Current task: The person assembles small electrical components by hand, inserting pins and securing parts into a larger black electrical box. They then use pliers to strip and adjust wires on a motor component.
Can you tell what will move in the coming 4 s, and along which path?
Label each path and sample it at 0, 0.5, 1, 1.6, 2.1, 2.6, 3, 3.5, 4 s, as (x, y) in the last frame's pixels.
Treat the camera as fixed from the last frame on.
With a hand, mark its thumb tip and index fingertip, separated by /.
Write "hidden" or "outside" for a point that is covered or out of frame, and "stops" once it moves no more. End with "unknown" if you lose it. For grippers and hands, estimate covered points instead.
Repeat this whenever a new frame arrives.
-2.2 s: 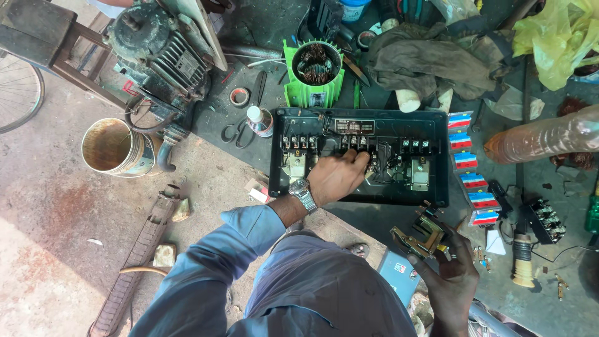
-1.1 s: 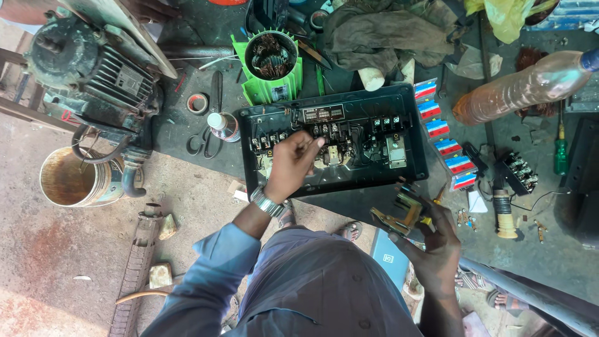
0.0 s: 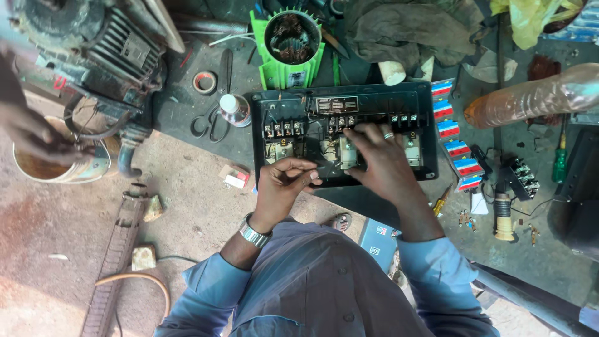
left hand: (314, 174)/(314, 166) (340, 179)/(345, 171) (341, 172)/(338, 134) (350, 171)/(350, 134) (350, 169)/(350, 131) (383, 188)/(385, 176) (432, 229)/(440, 223) (461, 239)/(497, 248) (486, 248)/(535, 255)
right hand: (348, 174)/(344, 130) (345, 181)/(349, 169) (361, 159)/(362, 150) (357, 150)/(356, 143) (361, 150)/(354, 143) (410, 189)/(412, 187) (508, 283)/(513, 279) outside outside

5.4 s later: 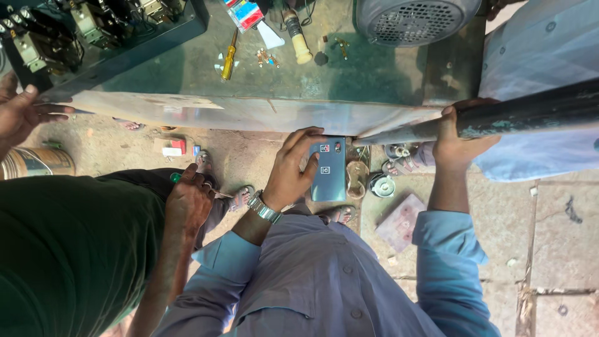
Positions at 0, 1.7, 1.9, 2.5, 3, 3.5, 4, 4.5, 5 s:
left hand: (314, 155)/(324, 138) (454, 105)/(436, 63) (469, 101)/(446, 62) (514, 33)/(484, 18) outside outside outside outside outside
right hand: (448, 107)/(465, 105) outside outside outside unknown

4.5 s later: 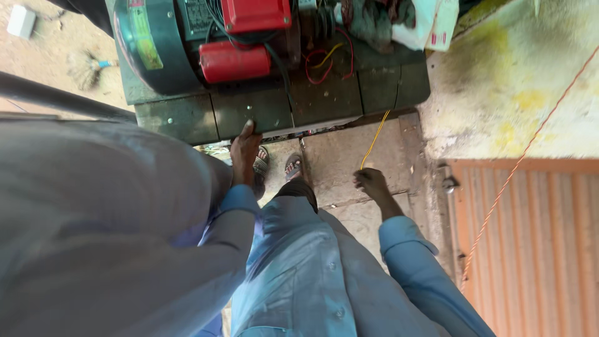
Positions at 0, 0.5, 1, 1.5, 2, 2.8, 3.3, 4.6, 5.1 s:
dirty rag and white plastic bag bundle: (382, 22) (382, 22) (374, 40) (378, 77) (379, 97) (295, 81) (263, 77) (214, 30) (196, 27)
white paper with pink print: (438, 24) (438, 24) (438, 24) (438, 24) (438, 24) outside hidden hidden hidden
blue finned motor stator housing: hidden outside outside outside outside outside outside outside (385, 4)
left hand: (269, 113)/(266, 106) (262, 112)/(266, 112) (300, 179)/(297, 176) (381, 53)/(352, 31) (346, 66)/(346, 55) (241, 24)/(246, 47) (232, 30)/(214, 28) (212, 12)/(200, 2) (197, 60)/(149, 22)
right hand: (346, 166)/(343, 167) (375, 21)/outside (382, 11)/(383, 1) (372, 40)/(364, 40) (389, 49)/(379, 36) outside outside outside outside

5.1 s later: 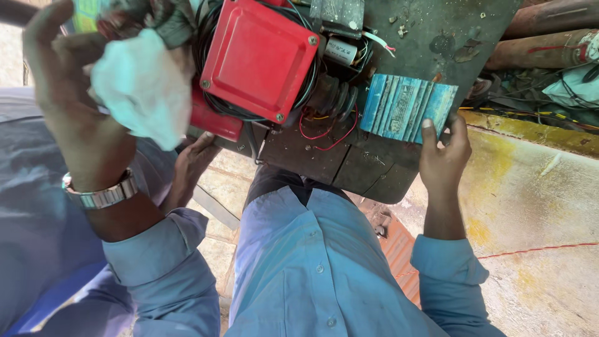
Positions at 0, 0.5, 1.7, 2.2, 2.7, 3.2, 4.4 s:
dirty rag and white plastic bag bundle: (145, 70) (165, 50) stops
blue finned motor stator housing: (408, 110) (419, 109) (421, 101) (413, 101) (399, 141) (407, 138) (399, 115)
left hand: (140, 90)/(73, 34) (150, 147)/(122, 133) (217, 116)/(236, 121) (407, 230)/(425, 188) (383, 174)/(384, 138) (397, 170)/(385, 140) (397, 148)/(368, 96)
right hand: (430, 122)/(436, 115) (441, 114)/(465, 91) (452, 92)/(452, 89) (449, 99)/(443, 97) (423, 158)/(434, 137) (439, 147)/(439, 142) (432, 122)/(439, 106)

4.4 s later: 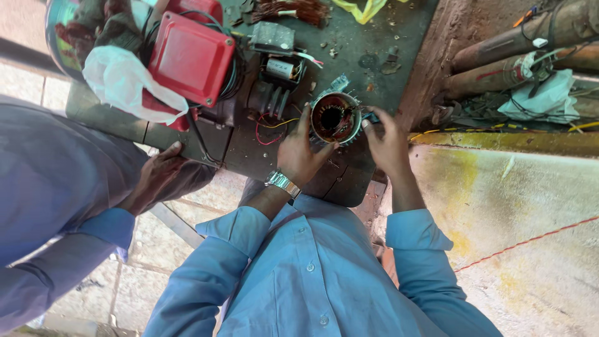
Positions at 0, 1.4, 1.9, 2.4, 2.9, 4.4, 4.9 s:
red and black handled pliers: hidden hidden hidden hidden (410, 62) (382, 136) (383, 128)
left hand: (335, 146)/(304, 103) (348, 129)/(346, 128) (351, 125)/(346, 126) (350, 124)/(345, 127) (345, 132)/(338, 133) (341, 135)/(341, 133) (341, 142)/(343, 135)
right hand: (366, 123)/(370, 110) (429, 20)/(435, 8) outside outside (411, 89)/(401, 83) (371, 151)/(368, 133) (373, 134)/(377, 119)

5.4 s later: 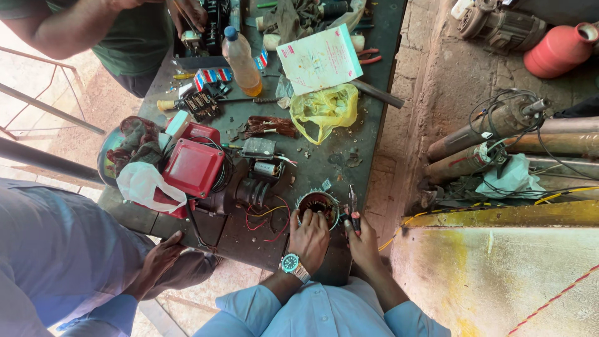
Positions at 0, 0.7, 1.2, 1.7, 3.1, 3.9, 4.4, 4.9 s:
left hand: (325, 232)/(320, 214) (327, 237)/(325, 227) (318, 227)/(320, 225) (318, 224)/(319, 224) (324, 225)/(317, 221) (321, 220)/(315, 218) (317, 214)/(319, 212) (319, 215)/(318, 214)

